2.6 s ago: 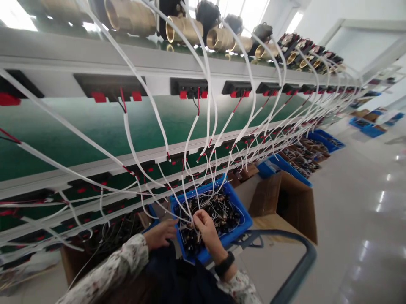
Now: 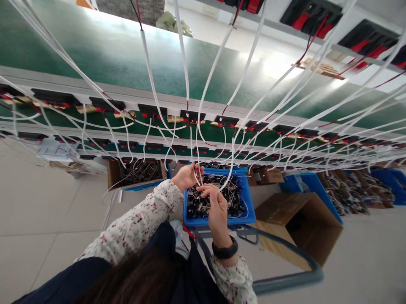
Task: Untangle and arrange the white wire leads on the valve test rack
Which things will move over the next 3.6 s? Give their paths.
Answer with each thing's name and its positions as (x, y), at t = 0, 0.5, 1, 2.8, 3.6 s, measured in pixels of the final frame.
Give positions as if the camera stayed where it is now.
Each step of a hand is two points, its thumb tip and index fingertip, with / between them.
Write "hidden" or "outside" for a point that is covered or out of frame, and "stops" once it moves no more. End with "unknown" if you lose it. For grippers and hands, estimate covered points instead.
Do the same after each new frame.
white wire lead: (197, 152) (183, 145) hidden hidden hidden
long white wire lead: (152, 89) (152, 89) (171, 107) (145, 126) (153, 122)
left hand: (194, 163)/(195, 167) (183, 196)/(180, 195) unknown
right hand: (216, 192)/(205, 203) (190, 187)/(187, 184) (166, 195)/(162, 206) (135, 174)/(127, 183) (166, 182)/(176, 179)

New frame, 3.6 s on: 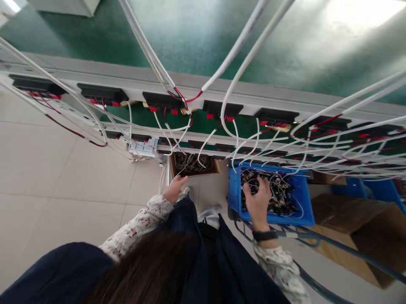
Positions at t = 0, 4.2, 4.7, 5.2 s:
left hand: (187, 174)/(185, 175) (85, 98)/(113, 121) unknown
right hand: (243, 183)/(249, 178) (103, 159)/(103, 154) (226, 132)/(241, 123) (198, 131)/(192, 137)

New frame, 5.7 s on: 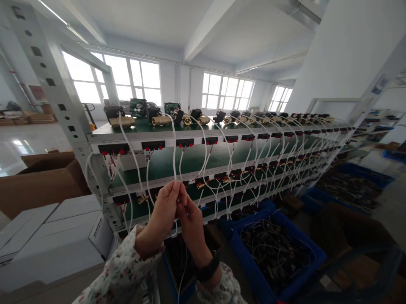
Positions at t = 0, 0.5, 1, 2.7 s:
white valve wire lead: (206, 152) (202, 149) (201, 143) (197, 140)
white valve wire lead: (229, 154) (229, 154) (229, 154) (251, 142)
left hand: (181, 182)/(184, 194) (166, 173)/(162, 158) (200, 154)/(200, 166) unknown
right hand: (179, 203)/(174, 206) (194, 181)/(194, 179) (193, 183)/(187, 194) (252, 167)/(249, 169)

